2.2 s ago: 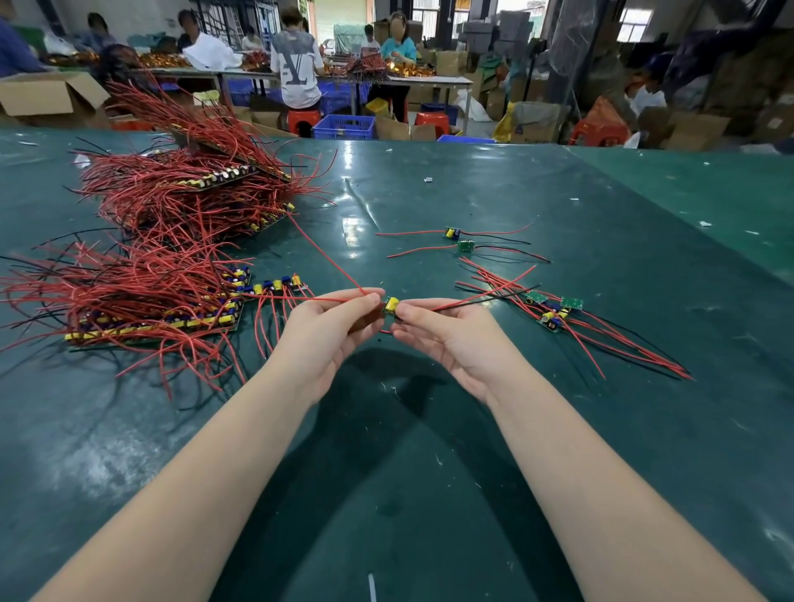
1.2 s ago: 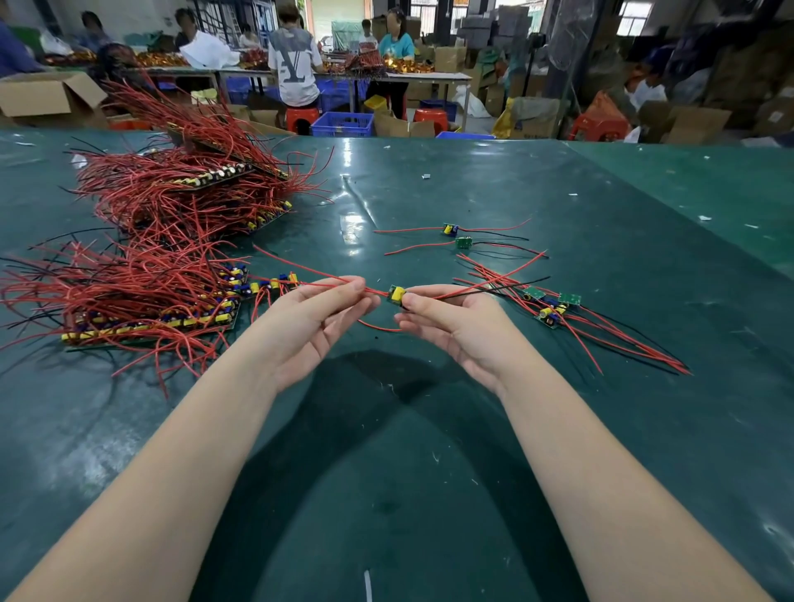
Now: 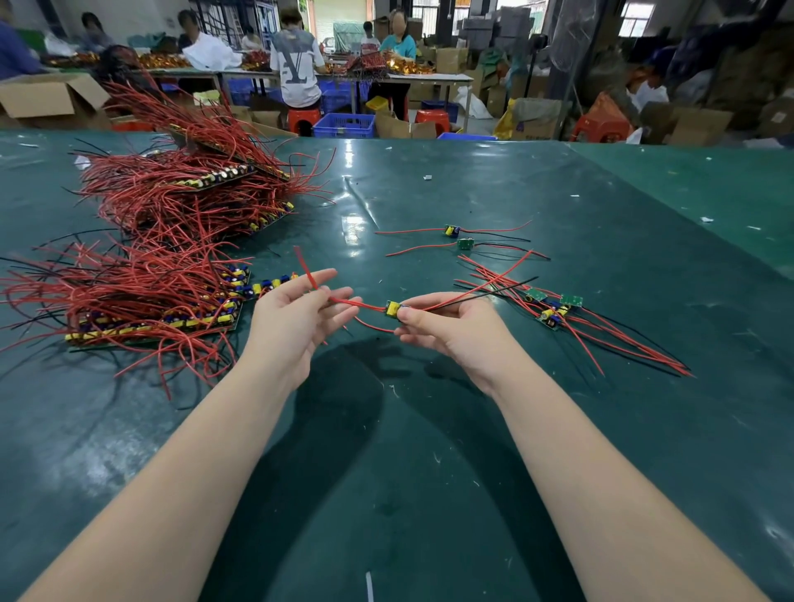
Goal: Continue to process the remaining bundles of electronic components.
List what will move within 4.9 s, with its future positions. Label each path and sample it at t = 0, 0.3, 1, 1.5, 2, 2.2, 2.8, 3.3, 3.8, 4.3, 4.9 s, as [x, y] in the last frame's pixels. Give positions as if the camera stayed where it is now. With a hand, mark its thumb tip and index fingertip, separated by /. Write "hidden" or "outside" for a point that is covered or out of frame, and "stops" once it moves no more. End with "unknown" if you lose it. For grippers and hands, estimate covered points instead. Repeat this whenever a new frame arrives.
small circuit board with red and black wires: [393, 309] [395, 307] [403, 302] [410, 298] [423, 284] [424, 290] [432, 285] [432, 284] [480, 278] [546, 296] hidden
left hand: [325, 289]/[336, 276] [314, 291]/[326, 276] [305, 276]/[322, 269] [300, 269]/[323, 283] [315, 273]/[331, 271] [316, 277]/[334, 273] [319, 269]/[321, 272] [312, 273]/[319, 275] [318, 274]/[325, 275] [311, 283]/[325, 279] [261, 287]/[289, 265]
right hand: [399, 315]/[400, 311] [401, 314]/[400, 309] [410, 308]/[409, 302] [417, 302]/[415, 300] [425, 287]/[425, 291] [425, 291]/[425, 293] [432, 289]/[434, 292] [433, 287]/[433, 288] [477, 279]/[477, 282] [530, 298]/[543, 294] [520, 297]/[513, 284]

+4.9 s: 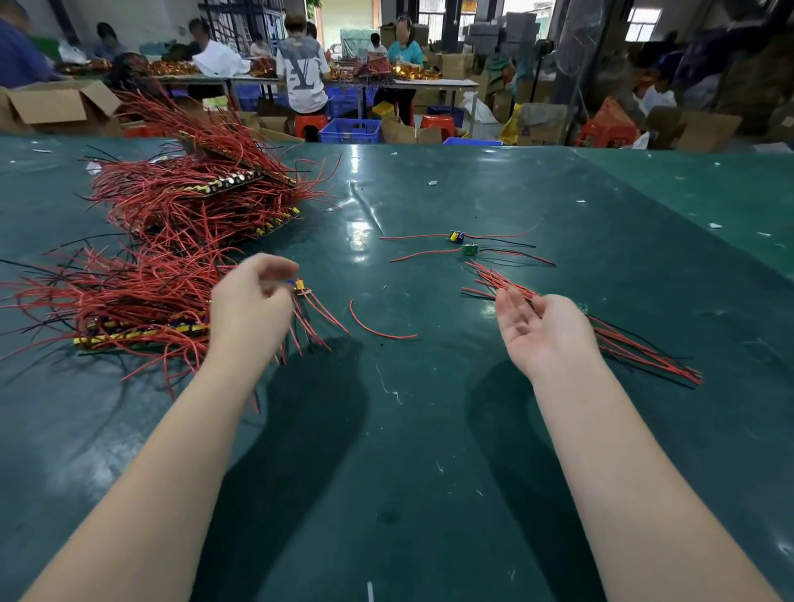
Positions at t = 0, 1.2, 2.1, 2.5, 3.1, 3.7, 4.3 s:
small circuit board with red and black wires: [299, 287] [360, 318] [406, 315] [406, 313] [415, 301] [413, 303] [407, 298]
strip of joined circuit boards with wires: hidden [330, 321] [379, 319] [379, 322] [314, 313] [276, 340] [276, 340]
left hand: [266, 292]/[295, 270] [337, 316]/[334, 310] [392, 324]/[396, 312] [383, 324]/[395, 315] [321, 305]/[323, 309] [404, 334]/[427, 290] [396, 306]/[407, 291]
right hand: [525, 304]/[518, 290] [438, 314]/[427, 308] [395, 315]/[397, 316] [403, 314]/[398, 314] [413, 297]/[409, 302] [416, 293]/[414, 307] [403, 303]/[399, 307]

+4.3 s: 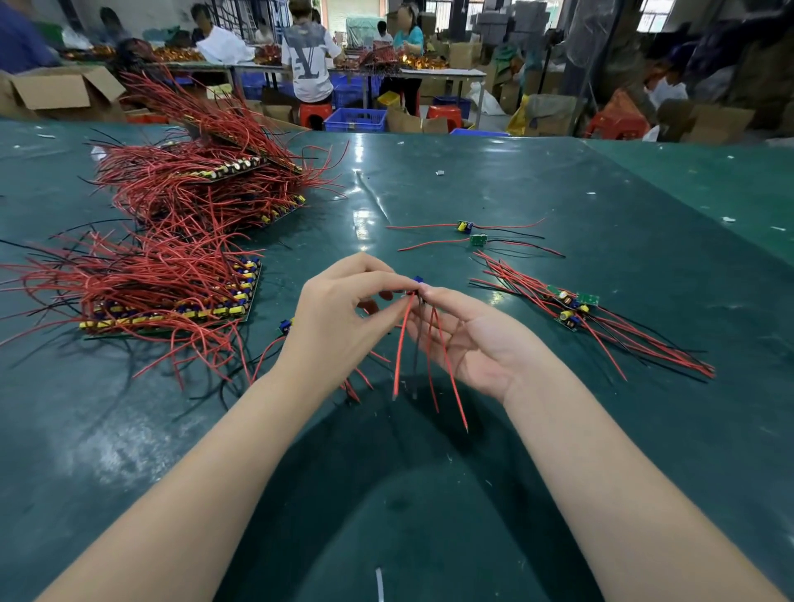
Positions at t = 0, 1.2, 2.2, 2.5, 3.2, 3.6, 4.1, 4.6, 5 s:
small circuit board with red and black wires: [417, 287] [405, 284] [403, 288] [407, 290] [414, 329] [419, 332] [415, 343] [422, 351] [428, 339]
left hand: [407, 295]/[418, 280] [391, 280]/[394, 270] [381, 278]/[391, 272] [377, 278]/[393, 267] [388, 290]/[402, 289] [389, 285]/[410, 282] [385, 291]/[401, 283] [379, 282]/[396, 292] [377, 275]/[393, 274]
right hand: [413, 292]/[410, 296] [394, 296]/[398, 290] [396, 293]/[395, 298] [397, 293]/[395, 294] [395, 306]/[383, 314] [397, 310]/[386, 317] [392, 323]/[386, 337] [392, 325]/[384, 342] [393, 313]/[387, 330]

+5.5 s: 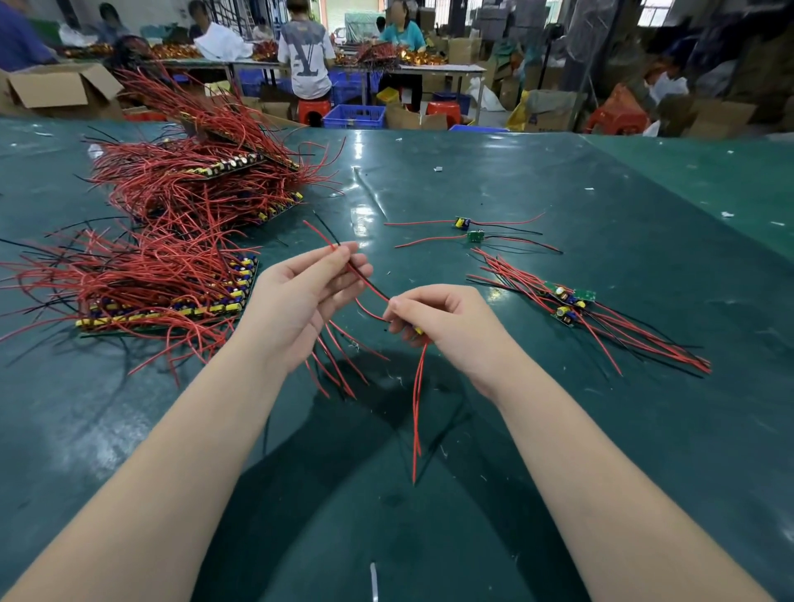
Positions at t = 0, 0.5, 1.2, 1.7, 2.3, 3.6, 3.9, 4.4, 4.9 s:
small circuit board with red and black wires: [419, 331] [420, 333] [417, 328] [415, 340] [416, 329] [440, 302] [434, 293] [422, 287] [424, 284]
left hand: [344, 253]/[357, 249] [338, 249]/[366, 243] [325, 255]/[336, 256] [320, 252]/[336, 262] [319, 242]/[333, 247] [397, 283]/[409, 314] [416, 309]/[431, 327] [409, 311]/[423, 330] [394, 300]/[406, 318]
right hand: [390, 303]/[382, 318] [388, 306]/[381, 322] [389, 301]/[381, 316] [384, 312]/[378, 330] [385, 299]/[375, 316] [430, 274]/[424, 276] [429, 271]/[426, 271] [408, 297]/[404, 283] [424, 274]/[421, 274]

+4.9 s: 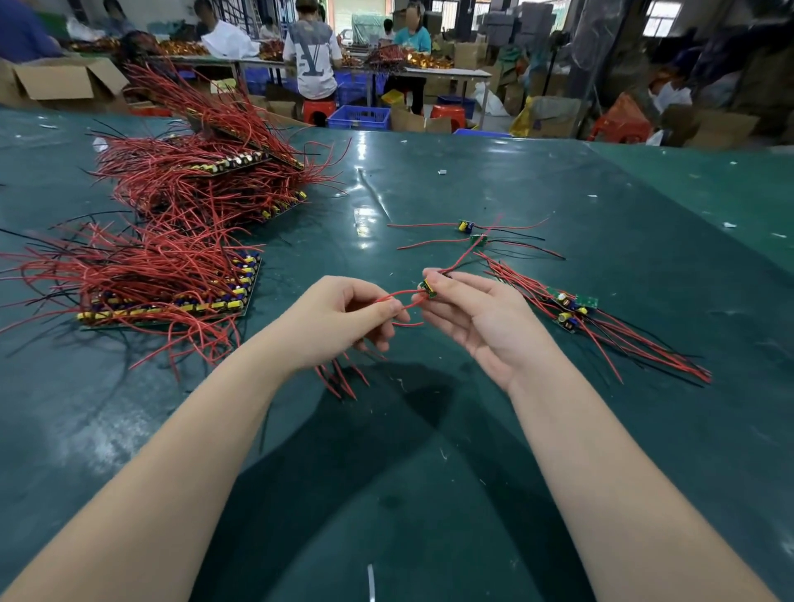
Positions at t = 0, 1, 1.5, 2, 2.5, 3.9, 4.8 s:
small circuit board with red and black wires: [427, 287] [410, 293] [421, 291] [429, 280] [430, 270] [435, 272] [442, 272]
left hand: [397, 302]/[408, 320] [405, 308]/[419, 319] [395, 323]/[410, 330] [386, 281]/[405, 285] [404, 280]/[417, 287] [401, 278]/[408, 279] [397, 277]/[405, 274]
right hand: [427, 276]/[424, 276] [405, 286]/[400, 288] [417, 279]/[414, 284] [429, 271]/[425, 273] [428, 261]/[428, 264] [409, 278]/[414, 287] [416, 272]/[412, 273]

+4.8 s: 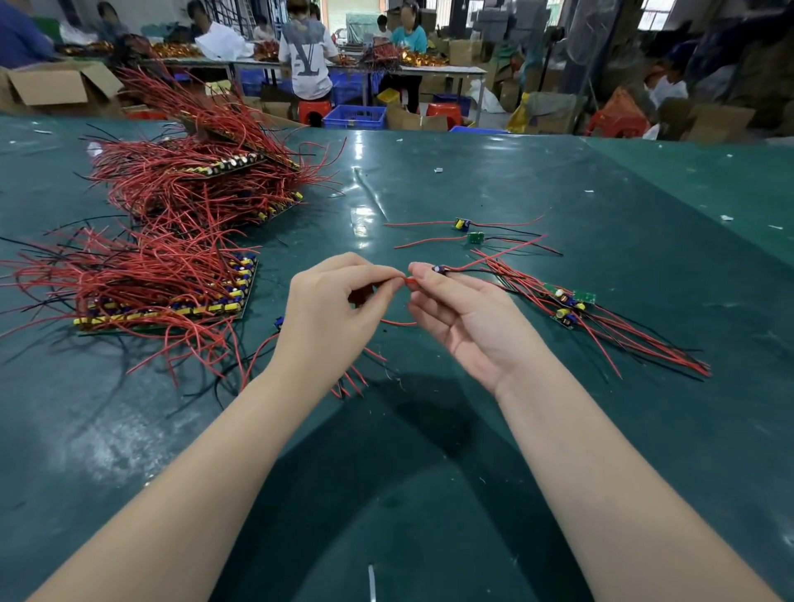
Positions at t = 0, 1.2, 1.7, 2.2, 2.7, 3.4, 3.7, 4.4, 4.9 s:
small circuit board with red and black wires: [438, 271] [440, 272] [463, 259] [478, 262] [473, 269] [541, 268] [556, 279] [553, 290] [553, 290]
strip of joined circuit boards with wires: [280, 323] hidden hidden hidden hidden hidden hidden [378, 297] [395, 289]
left hand: [393, 277]/[401, 274] [386, 292]/[398, 301] [393, 310]/[402, 318] [372, 299]/[383, 307] [356, 275]/[357, 288] [330, 274]/[347, 271] [312, 304]/[309, 287] [403, 306]/[400, 281] [399, 300]/[403, 291]
right hand: [412, 272]/[408, 273] [431, 260]/[426, 265] [455, 246]/[452, 250] [471, 243]/[472, 248] [465, 253]/[466, 261] [538, 262]/[536, 265] [546, 284]/[542, 280] [416, 277]/[408, 287] [410, 292]/[408, 290]

